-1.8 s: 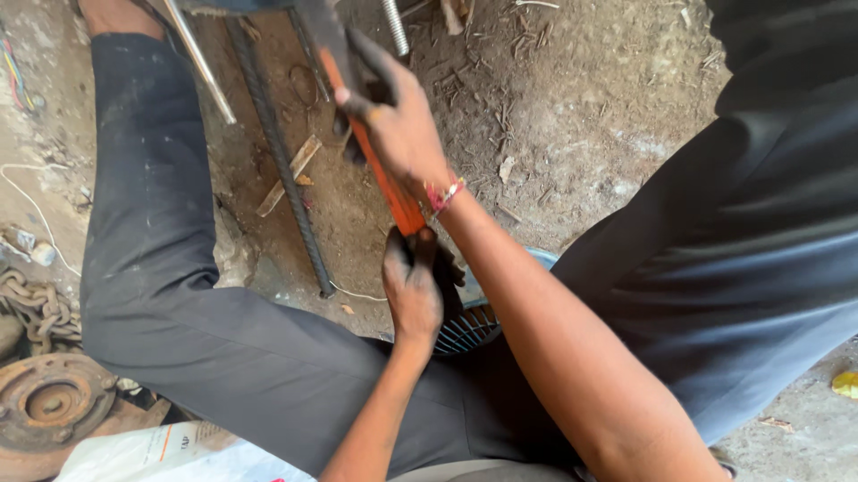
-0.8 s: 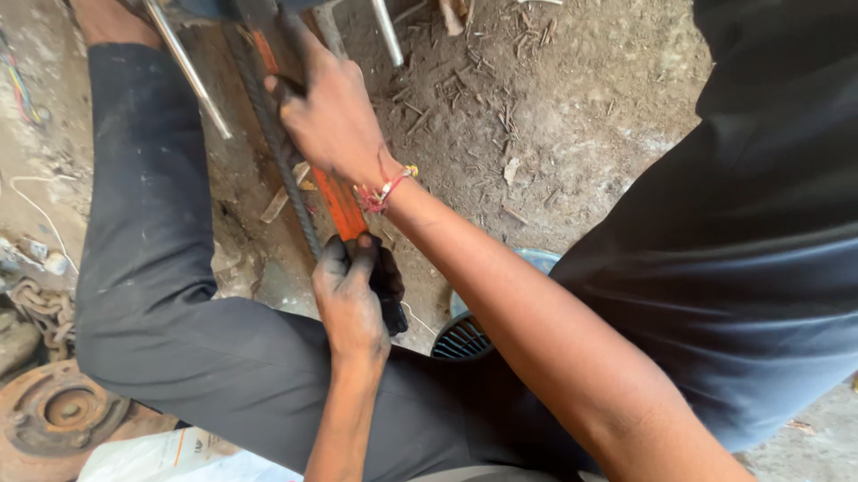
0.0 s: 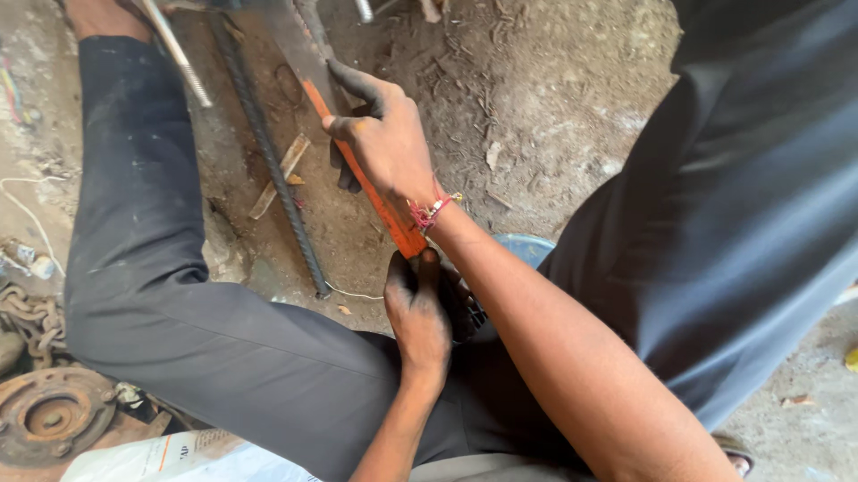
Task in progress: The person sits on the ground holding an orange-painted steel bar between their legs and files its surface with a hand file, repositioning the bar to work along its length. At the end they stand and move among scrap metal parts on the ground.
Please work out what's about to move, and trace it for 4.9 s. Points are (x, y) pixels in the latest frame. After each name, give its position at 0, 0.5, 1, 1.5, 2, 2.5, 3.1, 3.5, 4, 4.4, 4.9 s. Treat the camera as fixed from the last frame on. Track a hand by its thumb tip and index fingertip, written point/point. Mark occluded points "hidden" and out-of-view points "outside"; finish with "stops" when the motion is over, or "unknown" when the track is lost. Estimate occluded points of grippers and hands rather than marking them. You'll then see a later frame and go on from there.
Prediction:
orange saw blade with black taped handle: (359, 167) (397, 150) (410, 143) (395, 156) (348, 159) (308, 102) (325, 115) (317, 122) (291, 115) (304, 138) (306, 171)
short thin dark metal rod: hidden hidden (263, 23) (384, 173) (383, 142) (382, 101) stops
left hand: (427, 247)/(436, 253) (378, 206)/(392, 219) (251, 24)/(275, 28) (380, 177)/(392, 179) (358, 237)/(428, 248) (338, 174)/(378, 209) (358, 190)/(397, 224) (348, 196)/(389, 229) (325, 193)/(361, 223) (353, 242)/(391, 269) (356, 269)/(397, 295)
right hand: (327, 116)/(327, 52) (361, 77)/(373, 30) (376, 74)/(386, 30) (356, 91)/(352, 23) (302, 83)/(315, 14) (278, 22)/(275, 42) (295, 38)/(291, 54) (275, 36)/(285, 43) (246, 35)/outside (254, 42)/outside (252, 69)/outside

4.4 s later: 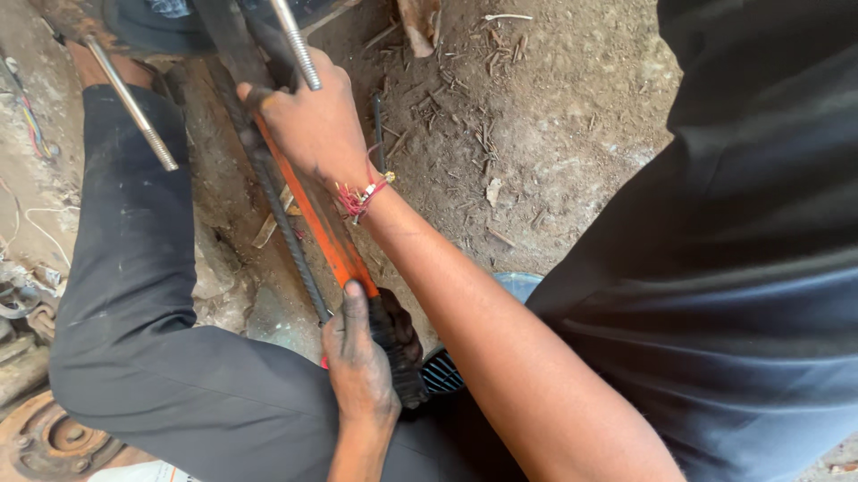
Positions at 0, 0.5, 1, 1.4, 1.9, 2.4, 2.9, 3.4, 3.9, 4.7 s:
orange saw blade with black taped handle: (298, 181) (298, 216) (313, 216) (305, 211) (294, 207) (310, 226) (337, 231) (338, 236) (340, 225) (330, 209)
left hand: (347, 287)/(389, 312) (349, 315)/(394, 340) (368, 324)/(413, 352) (364, 322)/(410, 351) (347, 322)/(396, 351) (370, 336)/(415, 364) (400, 340)/(448, 362) (406, 339)/(438, 365) (409, 336)/(439, 359) (389, 306)/(433, 338)
right hand: (247, 85)/(264, 26) (242, 116)/(255, 40) (251, 118)/(262, 34) (246, 110)/(255, 22) (236, 98)/(247, 35) (250, 129)/(254, 37) (263, 126)/(253, 8) (271, 140)/(272, 47) (272, 135)/(275, 50) (269, 112)/(269, 47)

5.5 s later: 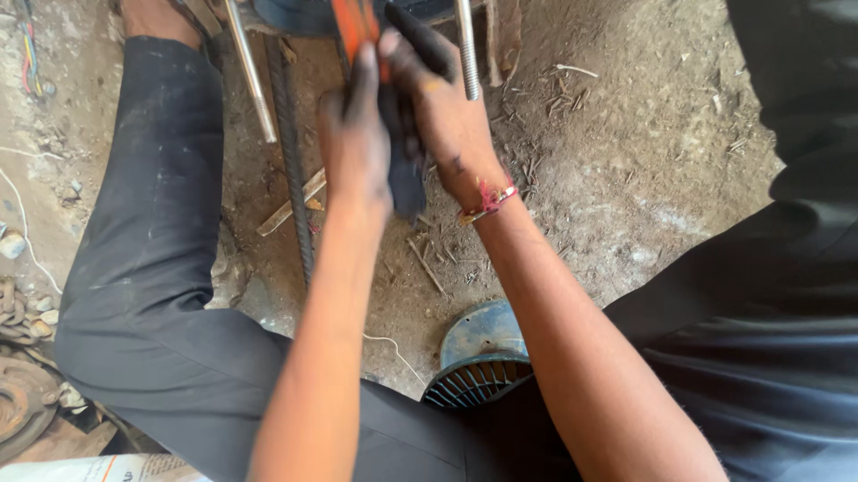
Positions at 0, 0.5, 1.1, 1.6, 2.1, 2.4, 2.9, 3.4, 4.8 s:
orange saw blade with black taped handle: (355, 16) (393, 102) (424, 238) (435, 226) (440, 213) (460, 215) (447, 199) (433, 184) (450, 172)
left hand: (362, 57)/(385, 103) (410, 191)/(414, 207) (478, 390)/(492, 403) (489, 377)/(489, 404) (496, 389)/(497, 412) (508, 381)/(503, 407) (478, 365)/(477, 383) (465, 350)/(462, 372) (489, 340)/(487, 364)
right hand: (394, 39)/(394, 27) (402, 37)/(402, 36) (389, 115)/(395, 48) (403, 101)/(405, 44) (416, 92)/(406, 47) (445, 66)/(431, 34) (437, 41)/(423, 4) (423, 30)/(409, 14) (441, 31)/(427, 13)

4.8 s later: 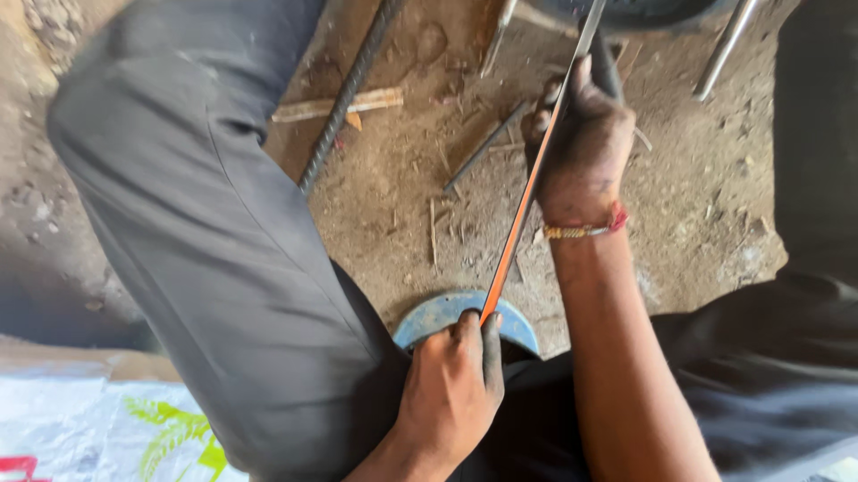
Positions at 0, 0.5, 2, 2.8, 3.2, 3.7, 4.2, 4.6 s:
orange saw blade with black taped handle: (538, 167) (549, 163) (574, 139) (548, 158) (585, 14) outside (578, 57) (564, 141)
left hand: (499, 323)/(482, 343) (511, 322)/(494, 344) (540, 303)/(523, 316) (500, 336)/(479, 353) (538, 162)/(521, 161) outside/(599, 8) (521, 223)/(509, 234) (513, 307)/(507, 292)
right hand: (588, 57)/(578, 36) (606, 43)/(594, 26) (614, 27)/(616, 25) (620, 27)/(610, 7) (607, 31)/(564, 31) (599, 87)/(567, 83) (610, 37)/(575, 29) (609, 64)/(582, 43)

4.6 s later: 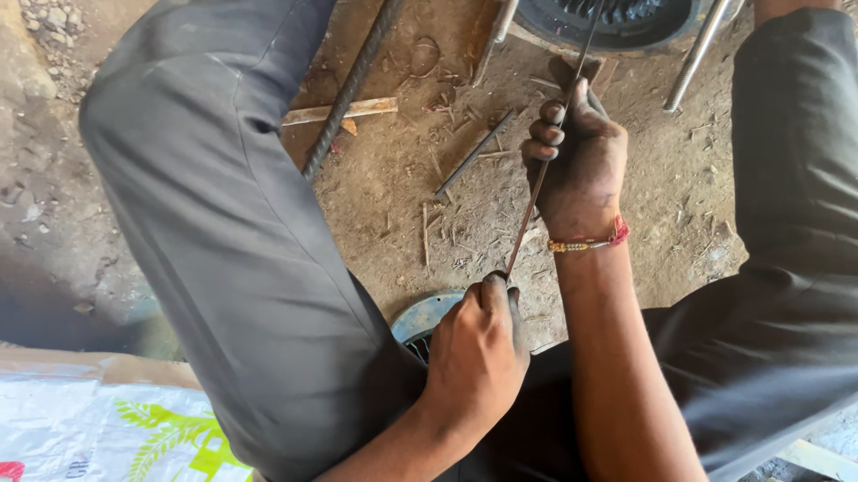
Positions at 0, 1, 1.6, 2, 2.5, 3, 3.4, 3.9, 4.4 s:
orange saw blade with black taped handle: (550, 154) (533, 201) (534, 210) (532, 203) (517, 127) (514, 229) (521, 208) (529, 208) (545, 205)
left hand: (504, 308)/(498, 294) (488, 365)/(472, 347) (489, 365)/(476, 351) (487, 361)/(470, 346) (487, 233)/(454, 255) (487, 444)/(451, 396) (478, 390)/(461, 371) (488, 383)/(471, 367) (501, 420)/(508, 389)
right hand: (588, 85)/(565, 66) (574, 120)/(549, 105) (578, 121)/(550, 105) (574, 120)/(555, 108) (574, 37)/(560, 39) (543, 101)/(547, 84) (554, 86)/(580, 41) (558, 89)/(586, 41) (572, 91)/(581, 51)

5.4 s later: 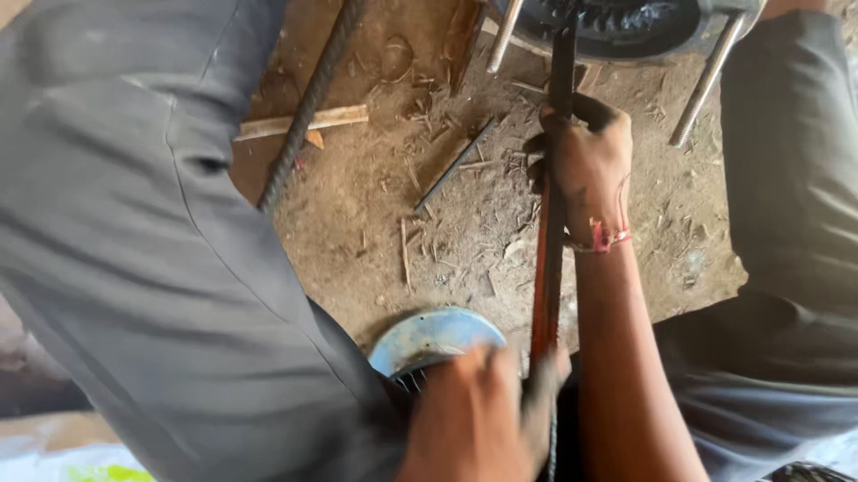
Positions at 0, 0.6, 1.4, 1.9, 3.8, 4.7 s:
orange saw blade with black taped handle: (551, 214) (561, 251) (555, 285) (551, 289) (541, 253) (527, 224)
left hand: (563, 349)/(524, 354) (585, 1)/outside unknown
right hand: (559, 114)/(558, 97) (562, 143)/(577, 131) (555, 164)/(563, 182) (553, 168)/(563, 177) (546, 150)/(541, 144) (542, 116)/(572, 79)

